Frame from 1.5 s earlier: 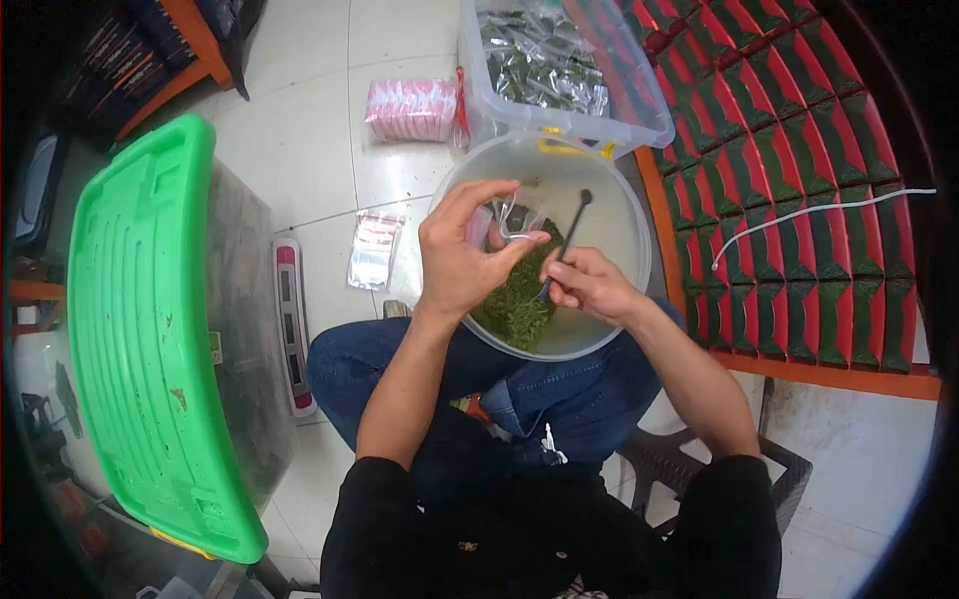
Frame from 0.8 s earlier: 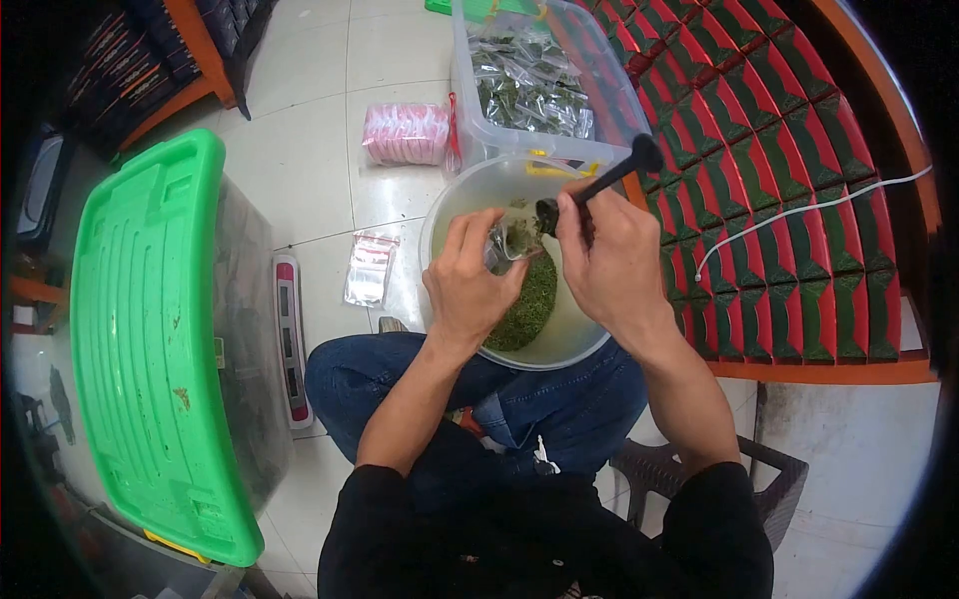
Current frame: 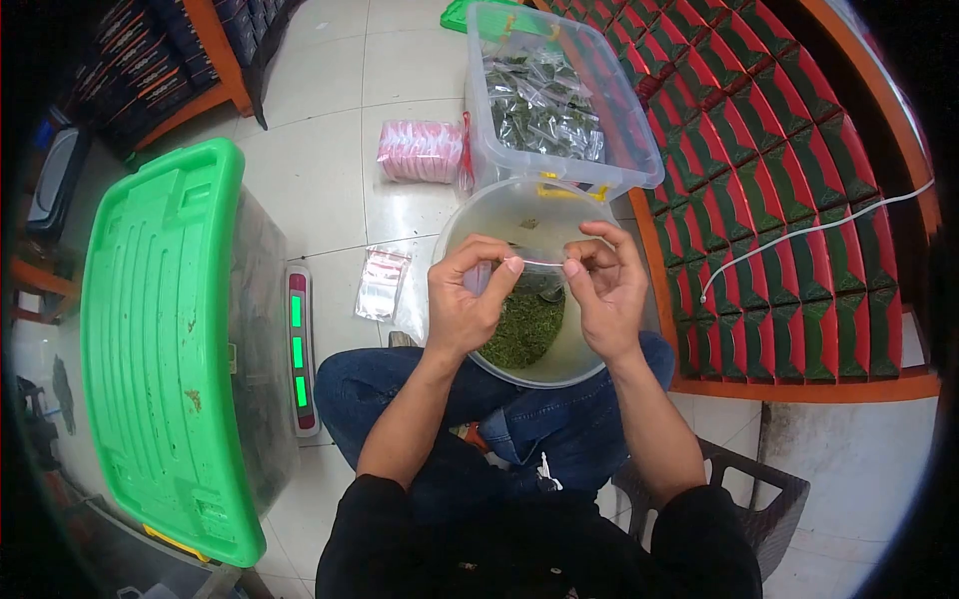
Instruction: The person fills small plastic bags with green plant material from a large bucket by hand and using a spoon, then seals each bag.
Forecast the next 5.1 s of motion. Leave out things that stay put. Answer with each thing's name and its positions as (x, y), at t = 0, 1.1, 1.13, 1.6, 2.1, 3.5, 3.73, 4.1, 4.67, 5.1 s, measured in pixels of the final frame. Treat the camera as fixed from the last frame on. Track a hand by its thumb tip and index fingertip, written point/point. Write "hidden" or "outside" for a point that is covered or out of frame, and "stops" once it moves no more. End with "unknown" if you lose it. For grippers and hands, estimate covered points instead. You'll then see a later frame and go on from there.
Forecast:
black long-handled spoon: (548, 291) (548, 291) (548, 291) (548, 291) hidden (535, 273) (571, 270) (562, 276) (548, 287) (634, 210)
bunch of empty red-striped zip bags: (477, 279) (509, 288) (508, 287) (518, 305) (524, 304) (474, 268) (475, 274) (470, 268) (470, 268) hidden
small clear zip bag: hidden (554, 264) (551, 269) (531, 274) (551, 284) (507, 242) (506, 244) (500, 243) (505, 240) (531, 263)
left hand: (515, 263)/(515, 263) (546, 284)/(531, 235) (548, 287)/(537, 246) (545, 307)/(535, 310) (541, 287)/(527, 299) (532, 266)/(503, 214) (530, 261)/(504, 215) (523, 254)/(496, 216) (527, 258)/(498, 214) (548, 276)/(524, 233)
right hand: (562, 266)/(580, 219) (573, 245)/(576, 238) (571, 251)/(574, 243) (544, 294)/(557, 304) (571, 282)/(580, 295) (524, 290)/(524, 299) (556, 276)/(556, 285) (538, 299)/(542, 294) (538, 298)/(530, 307) (617, 211)/(615, 213)

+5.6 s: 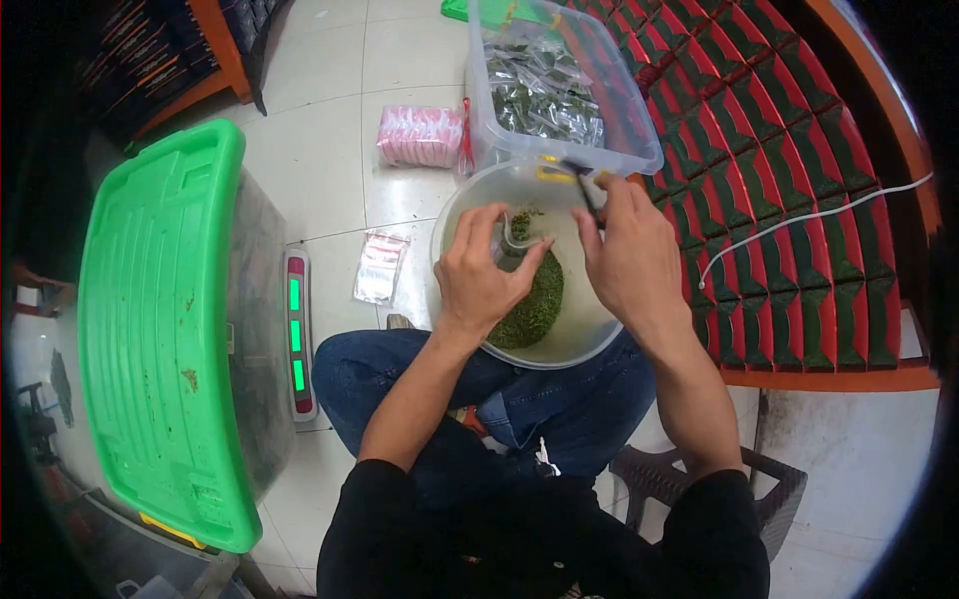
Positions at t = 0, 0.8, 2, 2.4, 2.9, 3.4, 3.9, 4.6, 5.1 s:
black long-handled spoon: (589, 201) hidden (486, 254) (486, 254) (486, 254) (486, 254) (536, 242) (602, 228) (599, 186)
bunch of empty red-striped zip bags: hidden (500, 262) (521, 287) (522, 291) (503, 275) (484, 259) (465, 244) hidden hidden
small clear zip bag: (520, 234) (543, 282) hidden hidden hidden hidden hidden hidden hidden
small clear zip bag: hidden hidden (557, 273) (544, 263) (551, 264) (504, 249) (498, 223) (503, 219) (526, 227)
left hand: (535, 243)/(508, 209) (542, 248)/(539, 249) (550, 293)/(545, 288) (559, 293)/(551, 296) (539, 273)/(526, 282) (528, 269)/(524, 223) (511, 247)/(485, 192) (525, 241)/(492, 191) (533, 249)/(507, 203)
right hand: (585, 216)/(596, 205) (558, 253)/(563, 214) (563, 256)/(584, 255) (559, 279)/(561, 300) (569, 269)/(576, 282) (527, 231)/(541, 244) (495, 284)/(493, 282) (582, 232)/(575, 236) (571, 205)/(579, 199)

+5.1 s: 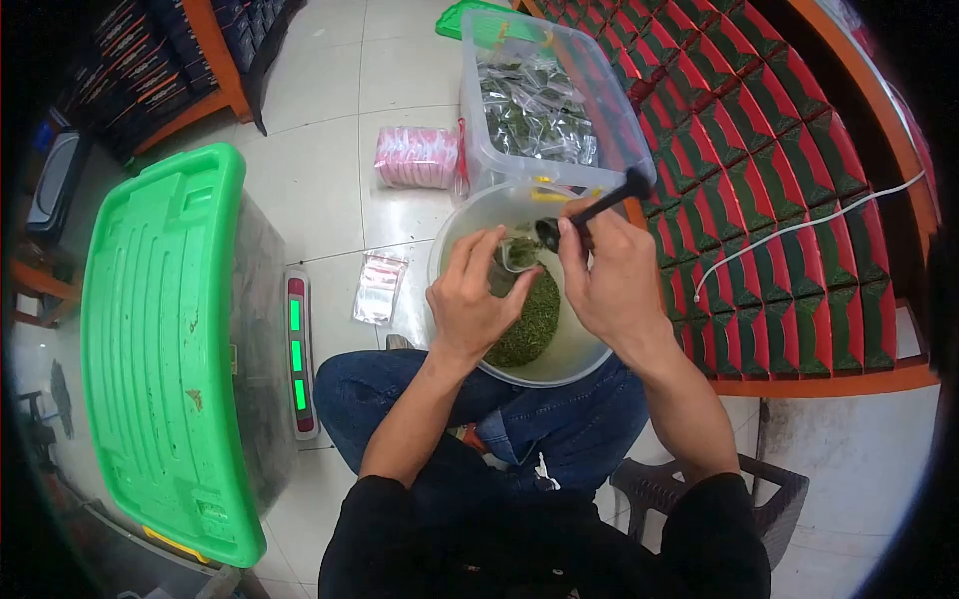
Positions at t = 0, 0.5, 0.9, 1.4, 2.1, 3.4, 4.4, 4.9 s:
black long-handled spoon: (589, 211) (547, 289) (531, 318) stops
bunch of empty red-striped zip bags: hidden (455, 270) (448, 264) (441, 260) (454, 262) (519, 278) (529, 330) (522, 296)
small clear zip bag: (520, 250) hidden hidden hidden (472, 289) (576, 277) hidden hidden
left hand: (527, 271)/(501, 227) (489, 241)/(484, 239) (473, 230)/(474, 258) (467, 236)/(465, 255) (481, 236)/(478, 255) (544, 258)/(541, 259) (552, 327)/(548, 292) (565, 304)/(540, 256)
right hand: (562, 229)/(570, 222) (546, 267)/(546, 259) (535, 290)/(533, 288) (483, 275)/(482, 270) (489, 287)/(489, 280) (595, 262)/(603, 252) (571, 274)/(574, 250) (580, 258)/(578, 255)

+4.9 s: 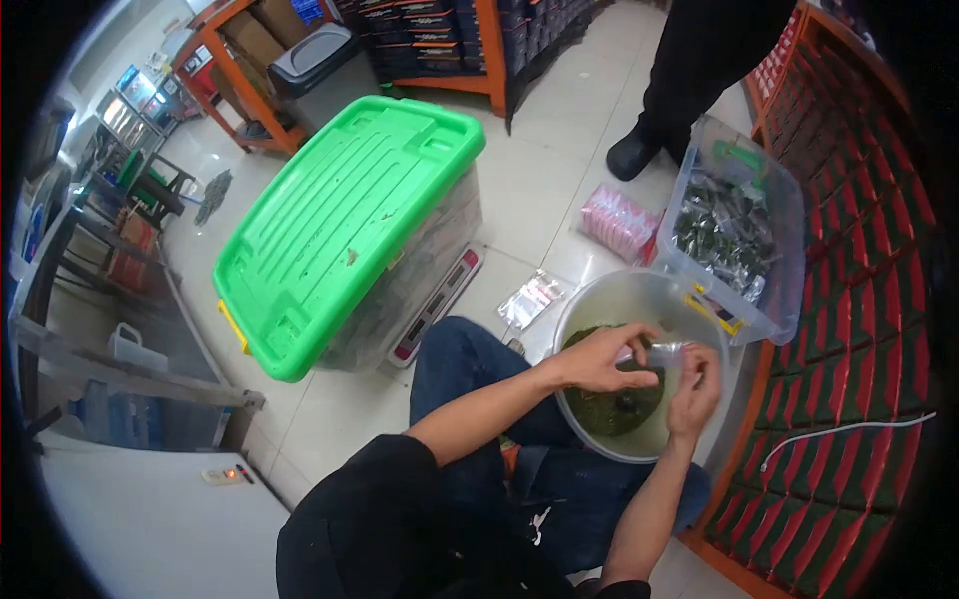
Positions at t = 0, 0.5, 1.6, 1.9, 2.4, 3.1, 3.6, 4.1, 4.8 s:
bunch of empty red-striped zip bags: (625, 356) (629, 355) hidden hidden hidden (594, 297) (599, 300) (601, 297) (605, 308)
small clear zip bag: (665, 356) (653, 371) (644, 347) (654, 341) (625, 323) (623, 301) (626, 301) (627, 302) (628, 311)
left hand: (651, 382)/(657, 337) (642, 371)/(640, 364) (639, 352)/(630, 356) (646, 353)/(634, 347) (633, 344)/(645, 305) (624, 319)/(629, 274) (631, 325)/(634, 283) (632, 324)/(638, 283) (635, 328)/(637, 293)
right hand: (686, 357)/(686, 354) (652, 362)/(663, 366) (646, 355)/(649, 365) (652, 350)/(657, 366) (649, 325)/(653, 346) (612, 370)/(611, 370) (622, 368)/(621, 363) (610, 362)/(615, 359) (606, 353)/(609, 352)

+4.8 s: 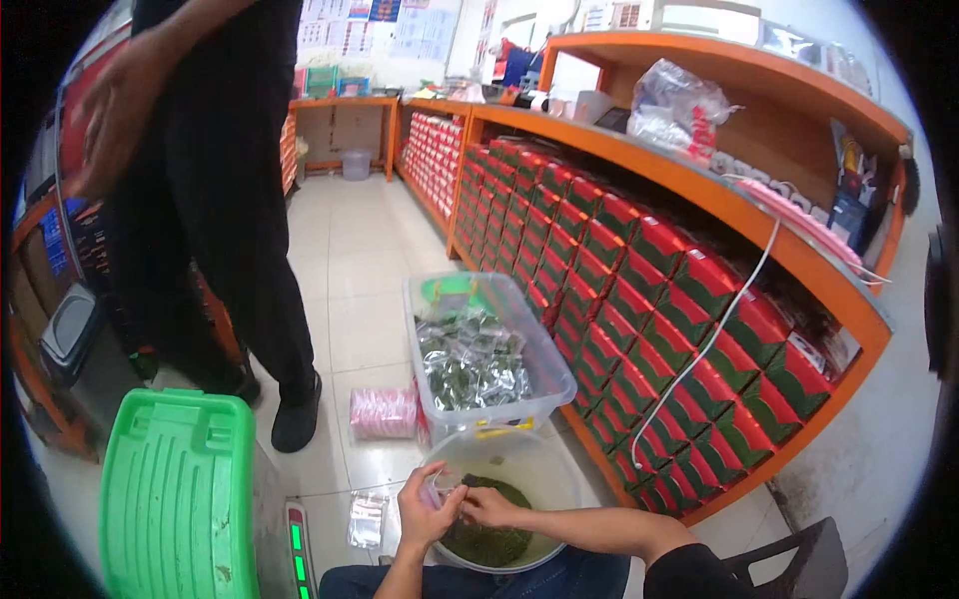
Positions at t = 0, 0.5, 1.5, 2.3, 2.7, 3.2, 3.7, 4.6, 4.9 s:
bunch of empty red-striped zip bags: (432, 493) (435, 494) hidden hidden (466, 523) (475, 534) (465, 522) (477, 494) (461, 488)
small clear zip bag: (448, 482) (454, 479) (461, 491) (490, 496) hidden hidden hidden hidden hidden
small clear zip bag: hidden hidden hidden hidden hidden (507, 502) (492, 520) (492, 498) (469, 466)
left hand: (463, 489)/(444, 466) (470, 492)/(446, 460) (475, 492)/(456, 474) (478, 500)/(477, 494) (479, 514)/(474, 479) (495, 543)/(484, 520) (485, 523)/(479, 523) (486, 494)/(474, 497) (472, 483)/(461, 484)
right hand: (455, 514)/(457, 511) (514, 489)/(506, 497) (481, 489)/(477, 478) (484, 501)/(487, 476) (502, 468)/(509, 448) (523, 486)/(520, 487) (491, 507)/(498, 498) (498, 492)/(502, 496) (478, 476)/(486, 483)

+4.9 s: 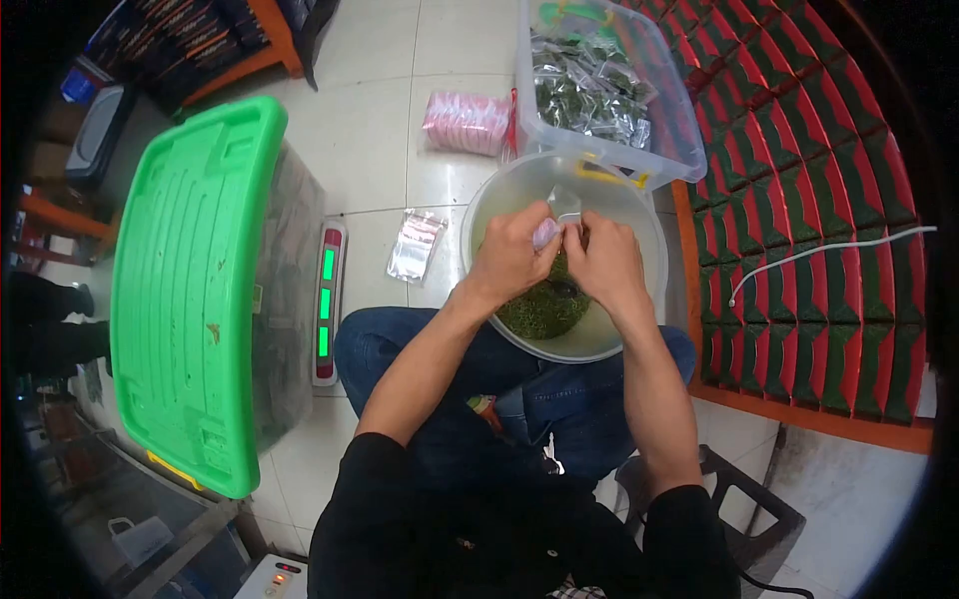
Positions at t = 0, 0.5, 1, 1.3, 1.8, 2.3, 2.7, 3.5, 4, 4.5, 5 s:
black long-handled spoon: hidden hidden hidden hidden hidden (630, 232) (649, 218) (566, 265) (566, 265) (566, 265) hidden
bunch of empty red-striped zip bags: (544, 234) (509, 225) (492, 216) (496, 214) (498, 216) (505, 222) (507, 226) (512, 235) (518, 244) (537, 266) (532, 263)
small clear zip bag: (563, 207) (547, 199) (524, 201) (525, 196) (534, 198) (535, 207) (563, 226) (566, 251) (572, 249) hidden hidden
left hand: (561, 232)/(547, 229) (542, 220)/(526, 198) (541, 221)/(522, 173) (542, 215)/(527, 175) (538, 223)/(525, 184) (544, 229)/(530, 185) (565, 249)/(555, 202) (544, 229)/(540, 231) (554, 240)/(550, 243) (570, 291)/(571, 237) (564, 264)/(560, 266)
right hand: (570, 226)/(575, 238) (565, 198)/(587, 218) (537, 266)/(535, 264) (539, 270)/(537, 270) (512, 282)/(516, 284) (614, 236)/(612, 236) (618, 216)/(623, 197) (594, 245)/(607, 203) (590, 252)/(603, 225) (572, 228)/(574, 216) (567, 257)/(579, 274)

